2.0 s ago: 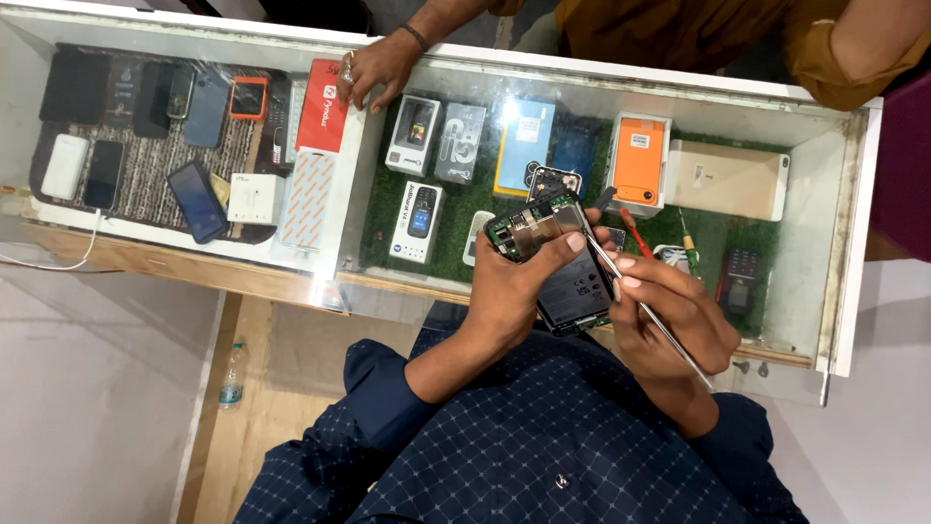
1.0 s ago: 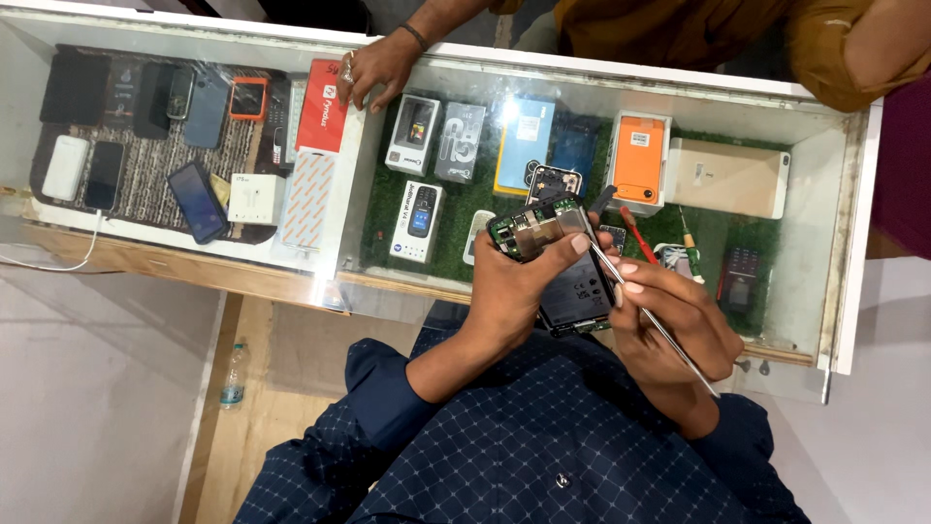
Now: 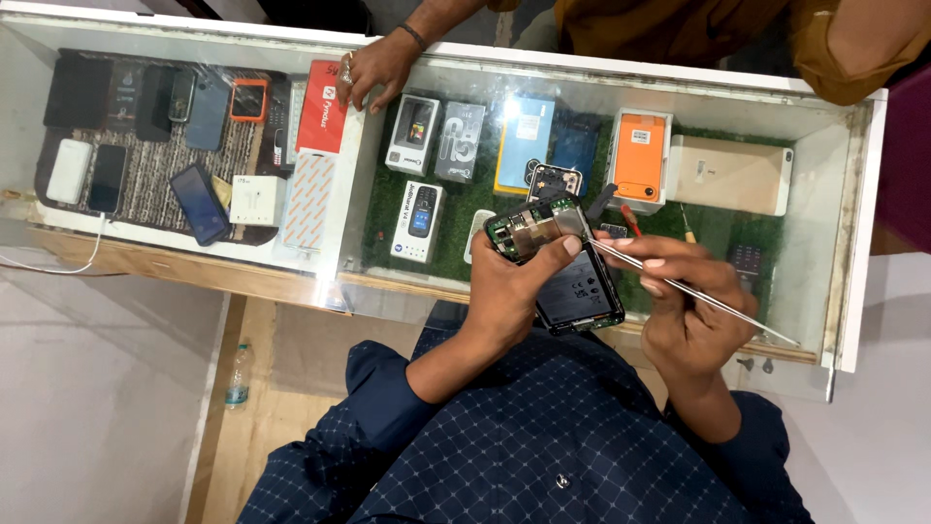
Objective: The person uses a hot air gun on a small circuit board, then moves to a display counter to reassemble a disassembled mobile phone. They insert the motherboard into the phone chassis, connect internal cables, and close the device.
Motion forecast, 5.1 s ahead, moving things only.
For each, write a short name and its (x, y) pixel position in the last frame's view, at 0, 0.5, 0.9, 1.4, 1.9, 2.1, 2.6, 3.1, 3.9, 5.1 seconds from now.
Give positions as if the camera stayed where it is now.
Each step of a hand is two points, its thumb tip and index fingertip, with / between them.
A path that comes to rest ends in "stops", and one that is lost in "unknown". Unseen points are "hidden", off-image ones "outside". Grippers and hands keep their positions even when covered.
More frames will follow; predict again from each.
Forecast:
long metal tweezers: (691, 291) (706, 252) (704, 230) (704, 234) (704, 251) (703, 274) (705, 290) (696, 298) (696, 296) (696, 290)
left hand: (573, 242)/(574, 229) (573, 243)/(573, 232) (575, 245)/(574, 239) (576, 248)/(575, 241) (578, 254)/(574, 240) (579, 252)/(561, 216) (583, 259)/(557, 209) (578, 260)/(552, 210) (579, 260)/(554, 215) (580, 262)/(555, 217)
right hand: (646, 270)/(652, 258) (653, 248)/(657, 237) (658, 233)/(657, 226) (660, 233)/(658, 227) (654, 245)/(655, 239) (652, 262)/(656, 256) (674, 282)/(688, 267) (655, 284)/(678, 274) stops

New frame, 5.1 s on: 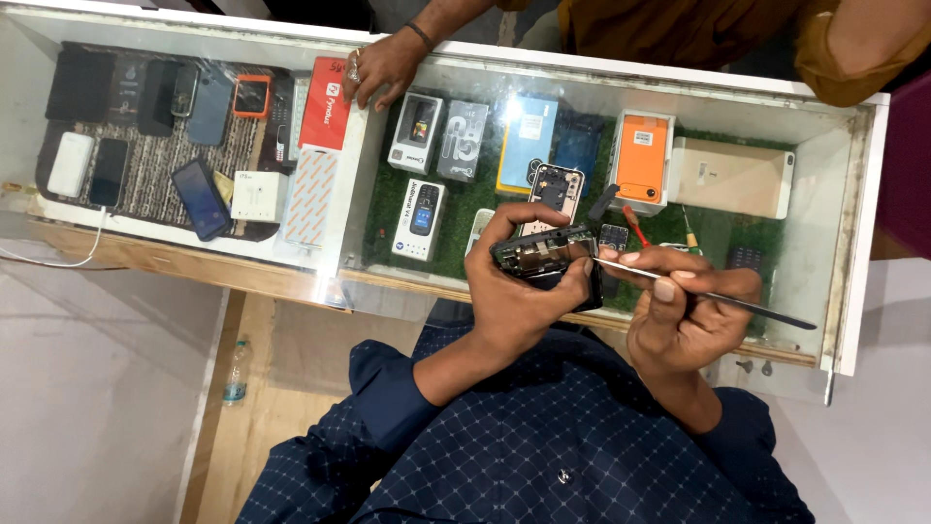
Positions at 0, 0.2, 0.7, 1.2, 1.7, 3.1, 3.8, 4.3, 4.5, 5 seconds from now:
long metal tweezers: (703, 293) (703, 294) (704, 289) (667, 275) (664, 276) (641, 235) (643, 237) (638, 237) (638, 239) (627, 251)
left hand: (585, 264)/(561, 217) (586, 264)/(564, 221) (586, 263)/(567, 216) (593, 277)/(573, 202) (597, 275)/(578, 208) (560, 243)/(565, 211) (567, 233)/(573, 195) (566, 234)/(570, 193) (565, 234)/(570, 194) (557, 223)/(562, 186)
right hand: (666, 281)/(687, 273) (667, 280)/(688, 272) (681, 273)/(697, 265) (623, 269)/(627, 250) (612, 266)/(626, 253) (599, 243)/(599, 244) (598, 242)/(599, 239) (601, 252)/(600, 243) (600, 250)/(599, 242) (594, 261)/(592, 233)

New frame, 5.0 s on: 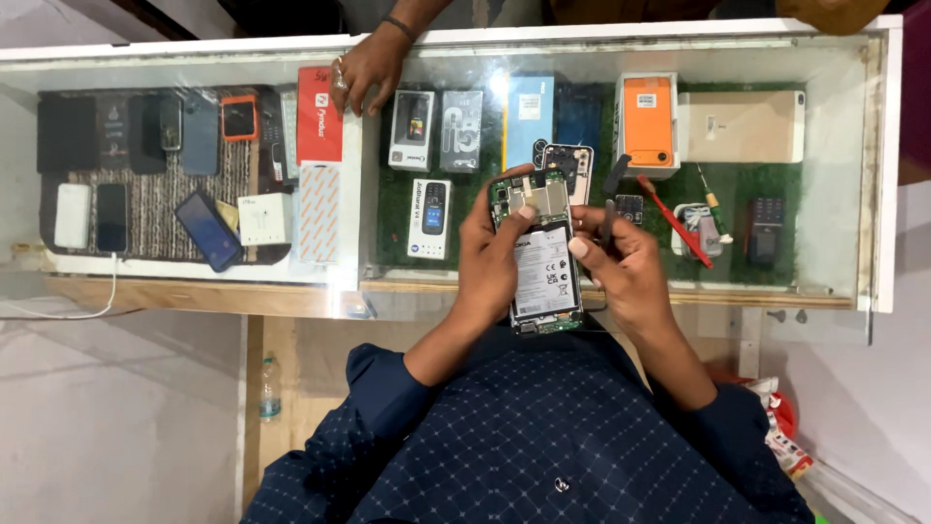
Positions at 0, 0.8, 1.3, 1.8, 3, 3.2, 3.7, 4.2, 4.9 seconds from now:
long metal tweezers: (608, 229) (610, 250) (597, 252) (594, 245) (631, 225) (633, 222) (640, 204) stops
right hand: (575, 243)/(571, 214) (577, 259)/(576, 208) (576, 260)/(578, 195) (582, 256)/(585, 206) (582, 223)/(584, 216) (584, 223)/(587, 216) (589, 226)/(593, 219) stops

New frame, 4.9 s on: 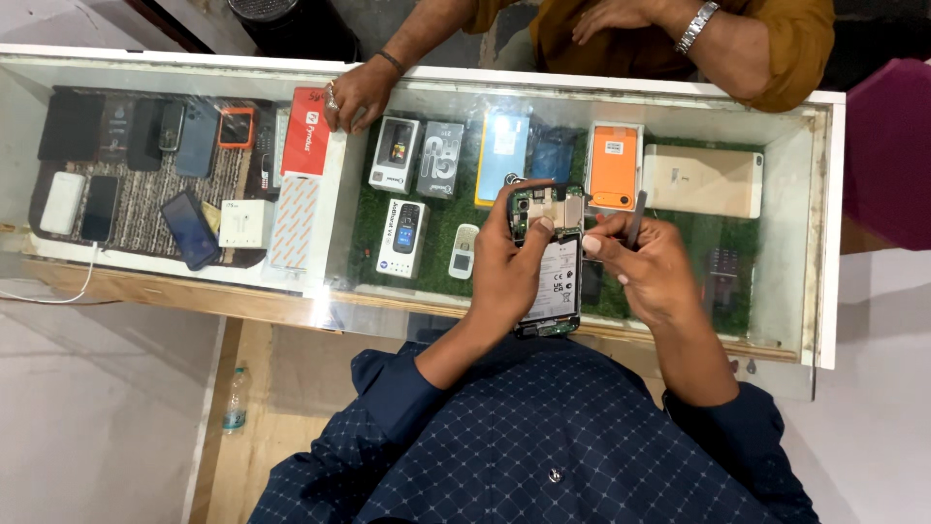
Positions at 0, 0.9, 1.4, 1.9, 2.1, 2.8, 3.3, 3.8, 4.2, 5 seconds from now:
opened smartphone with exposed motherboard and battery: (548, 261) (552, 258) (555, 259) (546, 270) (545, 275) (553, 280) (559, 278) stops
long metal tweezers: (636, 223) (645, 229) (644, 230) (679, 231) (683, 233) (669, 237) stops
left hand: (545, 218)/(548, 188) (553, 219)/(554, 181) (556, 232)/(558, 191) (542, 228)/(559, 221) (544, 231)/(563, 223) (558, 240)/(564, 227) (554, 244)/(563, 243) (545, 241)/(559, 251) (563, 255)/(563, 247) (563, 247)/(559, 246)
right hand: (590, 245)/(594, 241) (591, 242)/(595, 240) (589, 244)/(597, 247) (676, 226)/(682, 219) (679, 227)/(686, 219) (580, 235)/(583, 226) (578, 241)/(579, 228) (576, 245)/(578, 232) (581, 254)/(581, 234) (571, 241)/(576, 231)

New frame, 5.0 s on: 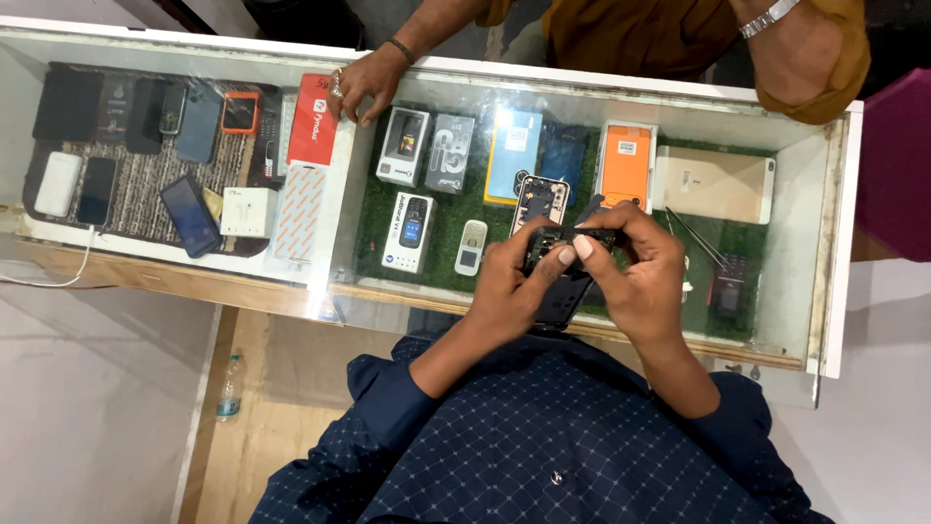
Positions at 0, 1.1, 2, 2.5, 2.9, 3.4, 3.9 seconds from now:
opened smartphone with exposed motherboard and battery: (563, 275) (570, 292) (562, 290) (585, 283) (577, 283) stops
left hand: (572, 249)/(566, 248) (571, 229)/(584, 223) (561, 228)/(575, 232) (585, 270)/(591, 237) (590, 271)/(589, 241) (590, 271)/(590, 235) (586, 269)/(586, 243)
right hand: (580, 243)/(585, 233) (615, 234)/(607, 217) (604, 238)/(602, 223) (633, 222)/(633, 210) (626, 231)/(629, 218) (622, 227)/(628, 212) (617, 232)/(623, 218)

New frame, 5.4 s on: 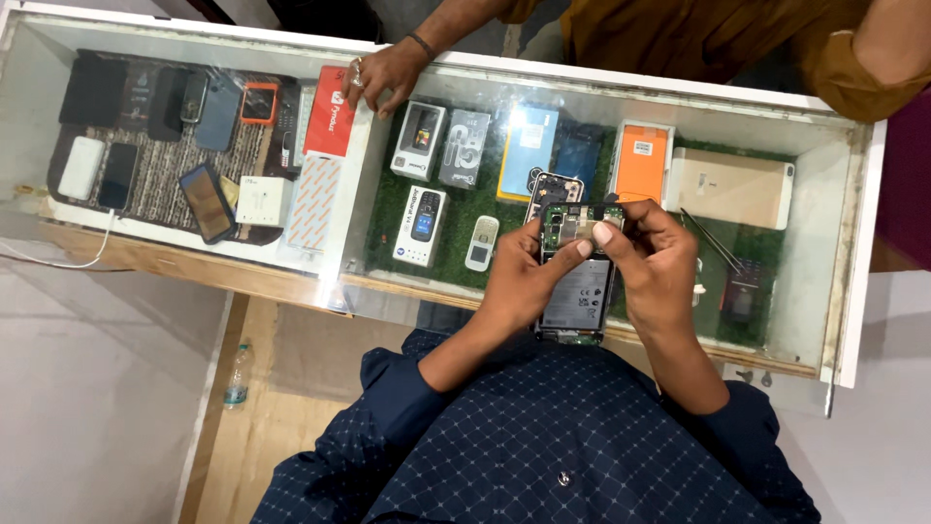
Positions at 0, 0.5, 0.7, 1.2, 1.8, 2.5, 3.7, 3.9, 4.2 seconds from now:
opened smartphone with exposed motherboard and battery: (576, 274) (572, 270) (573, 270) (567, 279) (557, 255) (557, 276) (566, 257) stops
left hand: (588, 246)/(588, 235) (563, 231)/(583, 235) (562, 229)/(581, 237) (566, 236)/(577, 231) (541, 215)/(553, 218) (545, 223)/(554, 221) (573, 203)/(566, 206) stops
right hand: (599, 229)/(606, 220) (591, 238)/(600, 224) (591, 240)/(599, 226) (585, 230)/(592, 219) (563, 280)/(554, 273) (577, 287)/(553, 303) (586, 257)/(560, 248) stops

